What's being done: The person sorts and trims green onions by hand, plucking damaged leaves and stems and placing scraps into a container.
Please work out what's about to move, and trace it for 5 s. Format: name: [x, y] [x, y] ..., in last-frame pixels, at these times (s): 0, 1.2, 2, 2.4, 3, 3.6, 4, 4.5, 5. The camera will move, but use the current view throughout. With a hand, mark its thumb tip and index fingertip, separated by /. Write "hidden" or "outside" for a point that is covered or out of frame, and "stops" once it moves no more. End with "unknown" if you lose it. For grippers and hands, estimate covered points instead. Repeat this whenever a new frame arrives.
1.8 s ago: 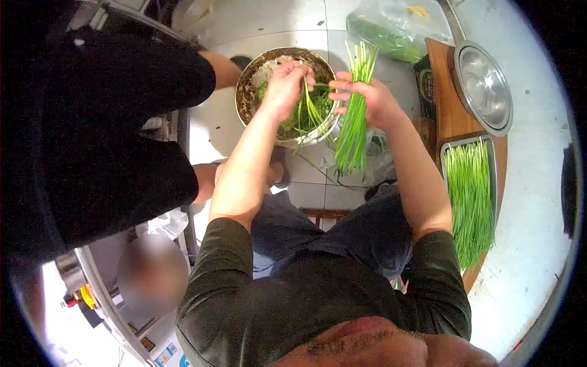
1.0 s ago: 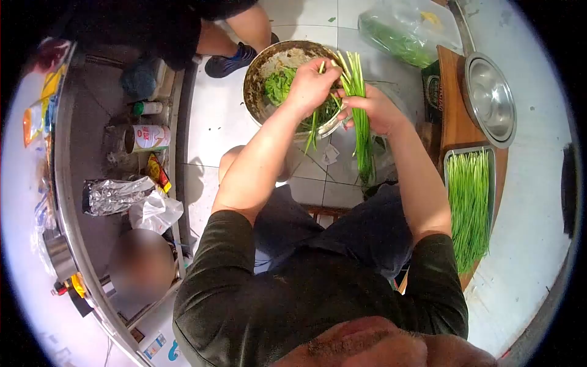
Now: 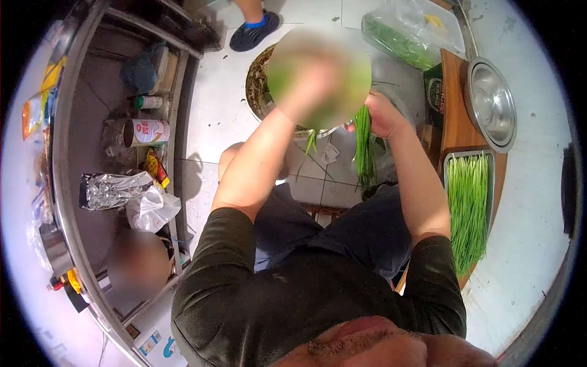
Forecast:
bunch of green onions: [362, 119] [384, 104] [371, 106] [379, 106] [383, 110] [376, 115] [350, 116] stops
left hand: [340, 80]/[342, 71] [333, 67]/[329, 69] [344, 76]/[344, 77] [320, 62]/[321, 63] [310, 60]/[311, 62] [316, 66]/[315, 68] [339, 67]/[337, 72] [319, 44]/[330, 59] [312, 44]/[334, 55]
right hand: [349, 95]/[339, 98] [381, 70]/[378, 77] [359, 85]/[359, 84] [368, 88]/[371, 86] [366, 84]/[369, 89] [361, 81]/[359, 88] [343, 85]/[332, 88] [329, 98]/[332, 94] [334, 96]/[335, 93]

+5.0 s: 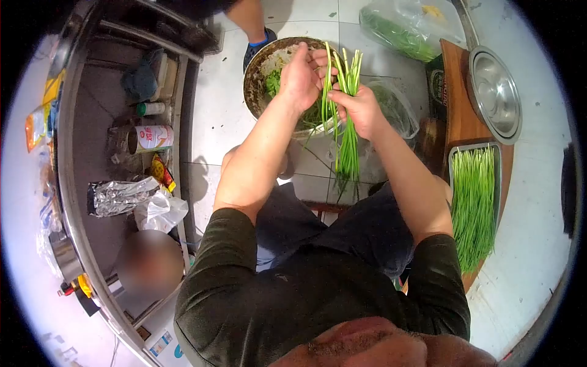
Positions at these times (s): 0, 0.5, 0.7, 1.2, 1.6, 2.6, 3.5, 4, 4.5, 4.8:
bunch of green onions: [349, 112] [358, 110] [373, 103] [359, 106] [361, 105] [359, 108] stops
left hand: [303, 43]/[327, 53] [320, 54]/[323, 56] [317, 53]/[322, 56] [328, 56]/[335, 62] [317, 58]/[317, 57] [309, 57]/[312, 56] [321, 74]/[323, 67] [314, 58]/[310, 65] [337, 76]/[331, 86] [330, 68]/[327, 78]
right hand: [329, 94]/[331, 91] [347, 82]/[343, 81] [366, 68]/[365, 74] [338, 85]/[340, 83] [343, 83]/[344, 82] [347, 82]/[341, 84] [337, 88]/[339, 85] [344, 82]/[342, 83] [339, 85]/[338, 89] [339, 86]/[338, 89]

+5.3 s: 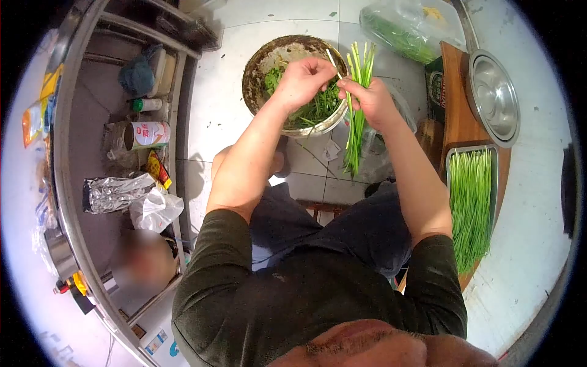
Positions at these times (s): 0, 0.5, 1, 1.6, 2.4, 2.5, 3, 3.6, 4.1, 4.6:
bunch of green onions: [357, 108] [358, 110] [357, 111] [356, 114] [355, 112] [355, 111] [351, 124] [346, 120] [359, 110] [358, 110]
left hand: [332, 71]/[335, 69] [295, 52]/[296, 54] [322, 71]/[325, 62] [332, 79]/[335, 74] [311, 71]/[313, 63] [319, 70]/[311, 65] [325, 65]/[324, 57] [311, 58]/[314, 58] [333, 66]/[327, 73] [335, 77]/[332, 81]
right hand: [345, 82]/[345, 90] [343, 87]/[341, 92] [349, 81]/[345, 86] [342, 91]/[334, 84] [343, 83]/[341, 88] [341, 84]/[337, 85] [346, 82]/[345, 87] [360, 68]/[352, 67] [337, 84]/[339, 80] [339, 85]/[339, 82]

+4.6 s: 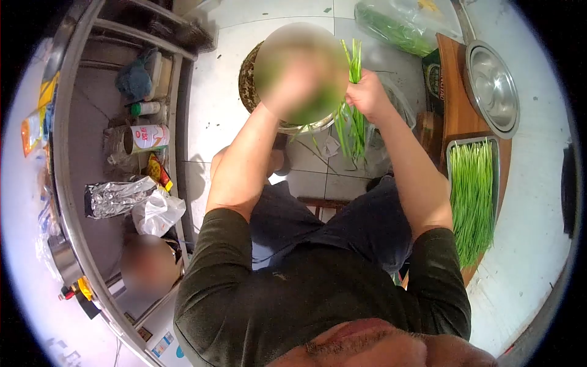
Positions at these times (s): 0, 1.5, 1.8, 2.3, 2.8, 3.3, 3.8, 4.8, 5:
bunch of green onions: [354, 105] [357, 98] [358, 99] [361, 102] [353, 97] [334, 89] [353, 93] [355, 105] [356, 103]
left hand: [330, 72]/[327, 77] [331, 79]/[332, 73] [326, 74]/[329, 70] [305, 55]/[310, 58] [315, 58]/[314, 64] [317, 58]/[317, 65] [282, 43]/[280, 49] [303, 58]/[298, 67] [307, 57]/[301, 66]
right hand: [334, 80]/[334, 78] [335, 78]/[333, 79] [338, 78]/[339, 83] [336, 84]/[343, 82] [328, 84]/[330, 73] [323, 93]/[324, 80] [330, 91]/[332, 82] [330, 82]/[332, 84] [336, 74]/[336, 79]

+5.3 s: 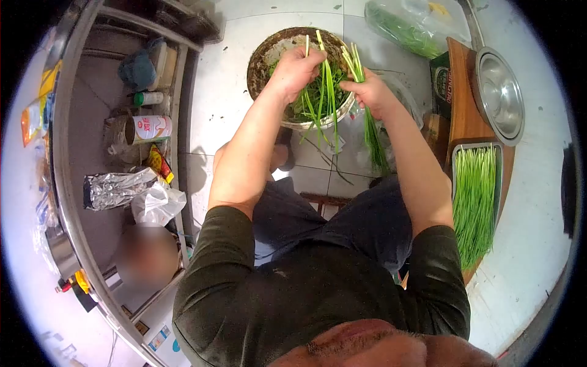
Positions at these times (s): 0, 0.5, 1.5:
left hand: [325, 53]/[322, 61] [326, 54]/[322, 63] [342, 59]/[343, 67]
right hand: [344, 80]/[345, 80] [354, 68]/[350, 73] [346, 74]/[349, 72]

